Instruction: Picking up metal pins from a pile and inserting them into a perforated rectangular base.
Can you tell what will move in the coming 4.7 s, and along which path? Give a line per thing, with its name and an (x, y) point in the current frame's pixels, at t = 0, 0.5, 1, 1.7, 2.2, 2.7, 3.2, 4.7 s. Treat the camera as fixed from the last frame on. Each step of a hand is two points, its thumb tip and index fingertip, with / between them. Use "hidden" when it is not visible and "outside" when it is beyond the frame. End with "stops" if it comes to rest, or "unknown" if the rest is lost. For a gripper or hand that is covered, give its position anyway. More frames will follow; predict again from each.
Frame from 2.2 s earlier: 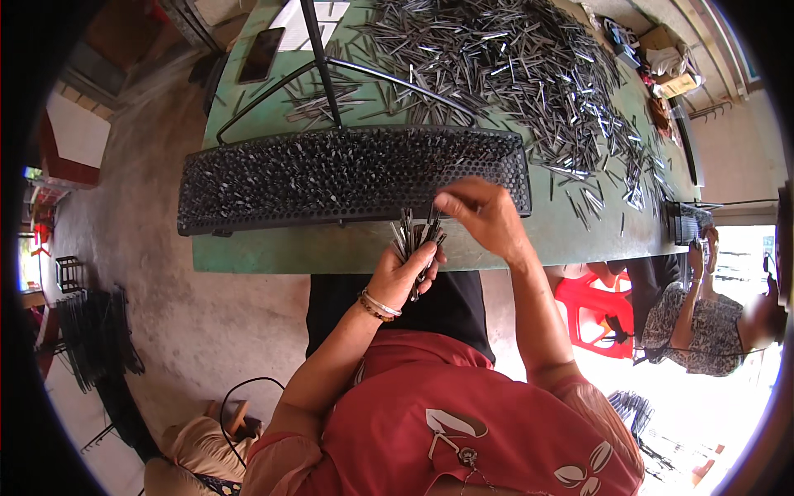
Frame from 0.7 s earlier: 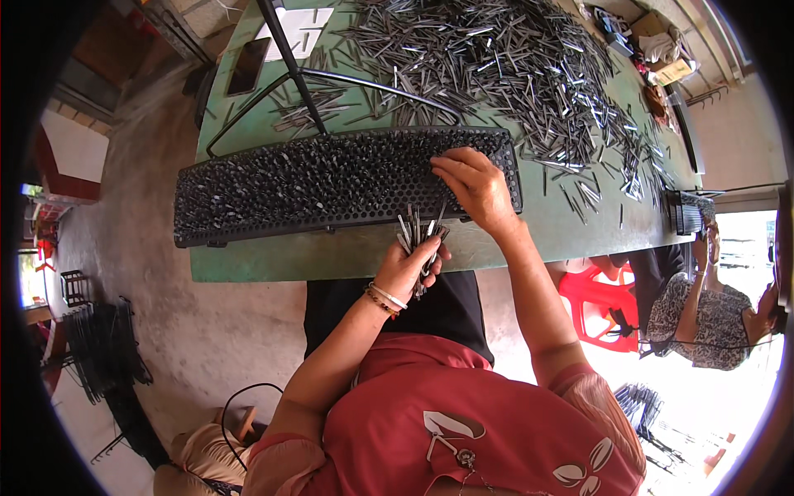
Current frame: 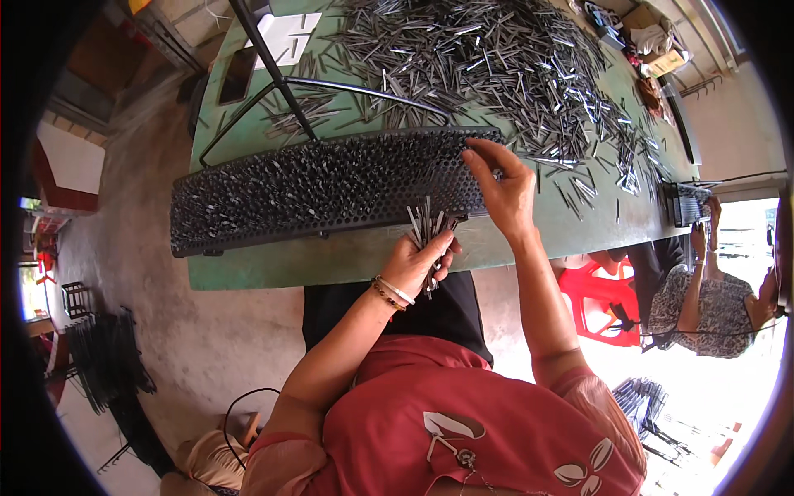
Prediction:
bundle of metal pins: (429, 241) (426, 245) (438, 246) (432, 245) (434, 247) (437, 246) (449, 250) (448, 246)
left hand: (444, 232)/(451, 238) (442, 236)/(449, 238) (458, 254)/(459, 256) (448, 238)/(455, 238) (452, 245)/(459, 241) (457, 242)/(463, 243) (470, 259)/(473, 256) (469, 245)/(473, 246)
right hand: (464, 159)/(467, 146) (443, 163)/(443, 150) (444, 203)/(439, 205) (463, 152)/(462, 141) (457, 159)/(454, 147) (457, 163)/(454, 149) (459, 204)/(455, 204) (465, 161)/(462, 147)

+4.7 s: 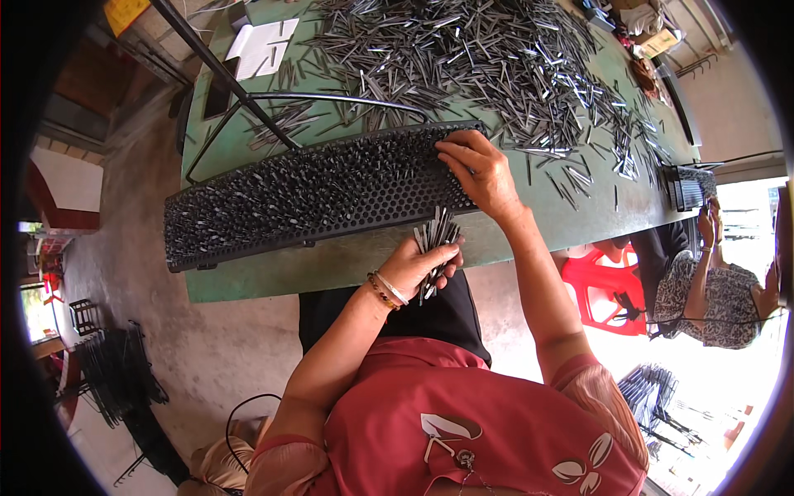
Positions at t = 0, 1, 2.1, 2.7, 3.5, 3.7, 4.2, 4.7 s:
bundle of metal pins: (434, 247) (438, 238) (440, 242) (423, 248) (435, 251) (442, 257) stops
left hand: (455, 245)/(461, 245) (454, 232)/(464, 230) (455, 239)/(461, 242) (433, 231)/(444, 244) (439, 234)/(453, 245) (446, 236)/(461, 247) (447, 240)/(463, 250) (449, 243)/(464, 252)
right hand: (447, 158)/(442, 144) (479, 161)/(477, 163) (457, 186)/(455, 184) (482, 133)/(482, 126) (474, 150)/(472, 138) (477, 147)/(474, 134) (485, 159)/(473, 138) (488, 157)/(479, 137)

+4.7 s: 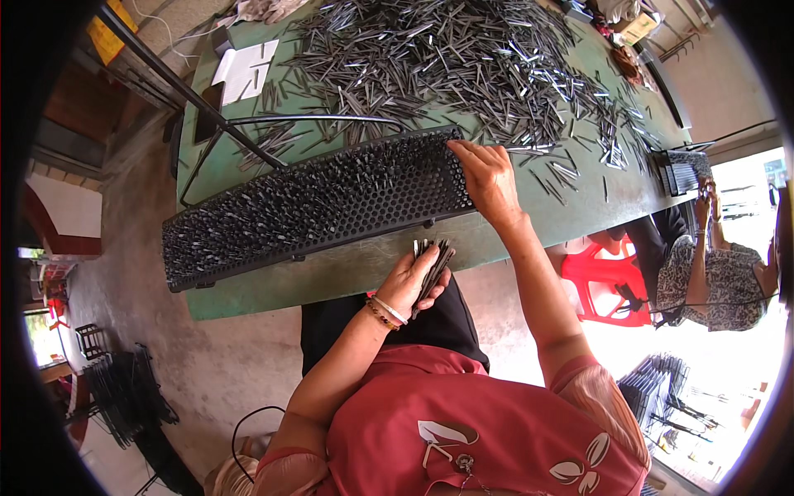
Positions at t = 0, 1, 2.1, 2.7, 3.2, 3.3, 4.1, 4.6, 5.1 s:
bundle of metal pins: (431, 265) (432, 265) (417, 248) (419, 250) (418, 250) (418, 250) (419, 245) (417, 245) (414, 241)
left hand: (433, 248)/(450, 256) (435, 247)/(452, 257) (436, 235)/(442, 238) (435, 242)/(443, 245) (428, 239)/(439, 239) (430, 239)/(442, 239) (431, 239)/(441, 237) stops
right hand: (467, 160)/(454, 141) (446, 152)/(443, 141) (455, 153)/(454, 144) (462, 144)/(464, 134) (447, 161)/(451, 146) (446, 170)/(448, 158) (457, 156)/(458, 147) (453, 181)/(451, 176) (472, 140)/(474, 132)

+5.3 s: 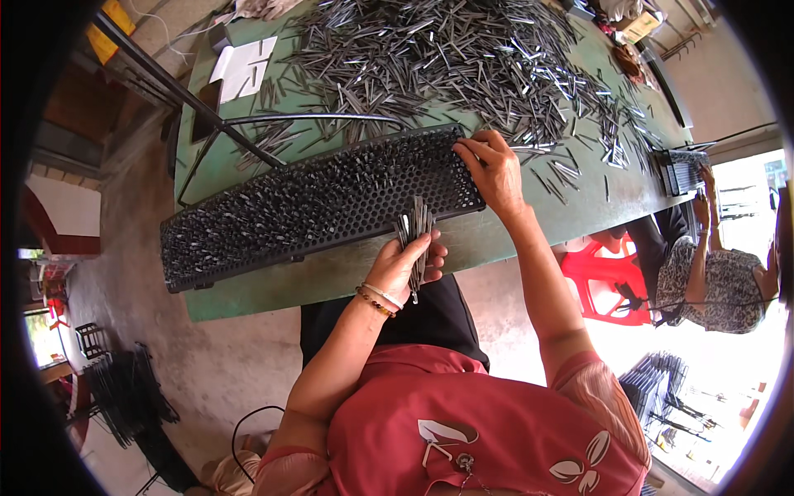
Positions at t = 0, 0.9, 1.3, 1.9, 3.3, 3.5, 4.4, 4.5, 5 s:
metal pin: hidden hidden hidden hidden (447, 201) (480, 142) hidden hidden hidden
left hand: (424, 235)/(438, 237) (431, 230)/(443, 230) (428, 234)/(440, 239) (426, 225)/(441, 227) (440, 233)/(456, 236) (436, 230)/(451, 234) (420, 237)/(433, 244) (420, 238)/(432, 244) (412, 237)/(423, 243)
right hand: (465, 150)/(465, 141) (493, 138)/(490, 134) (460, 138)/(460, 129) (475, 162)/(471, 162) (456, 178)/(450, 179) (491, 133)/(488, 132) (468, 144)/(471, 134) (463, 155)/(466, 147) (424, 162)/(426, 150)

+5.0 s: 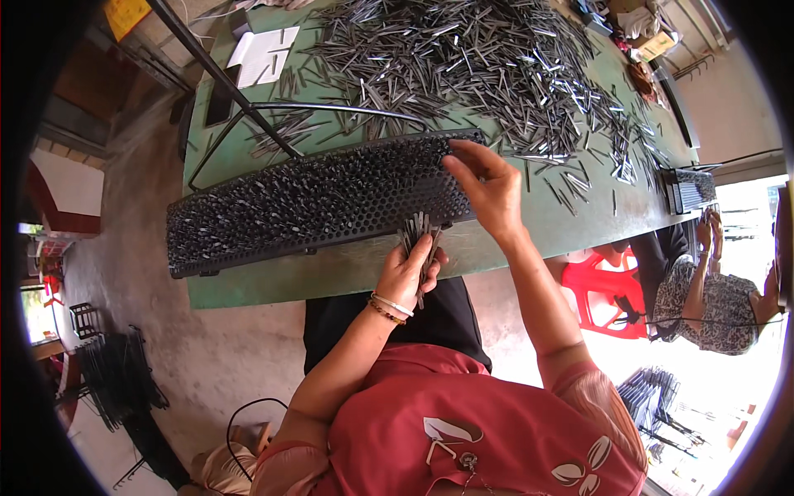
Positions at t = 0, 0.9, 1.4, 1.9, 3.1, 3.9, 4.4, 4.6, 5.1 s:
right hand: (446, 164)/(448, 152) (433, 192)/(439, 184) (442, 208)/(443, 209) (448, 156)/(453, 150) (445, 166)/(444, 154) (438, 171)/(446, 167) (442, 173)/(447, 163) (443, 175)/(447, 161) (442, 211)/(440, 211)

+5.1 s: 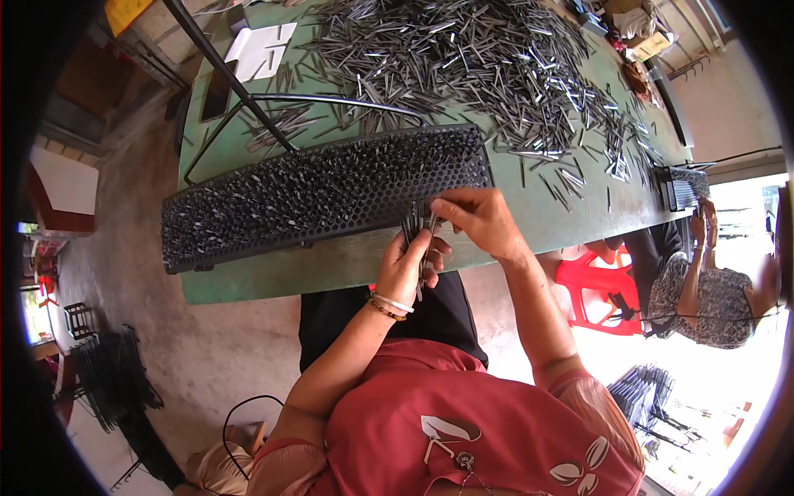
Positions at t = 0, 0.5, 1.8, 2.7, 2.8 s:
right hand: (439, 205)/(437, 204) (461, 153)/(460, 142) (456, 164)/(454, 149) (447, 201)/(445, 199) (460, 186)/(456, 185)

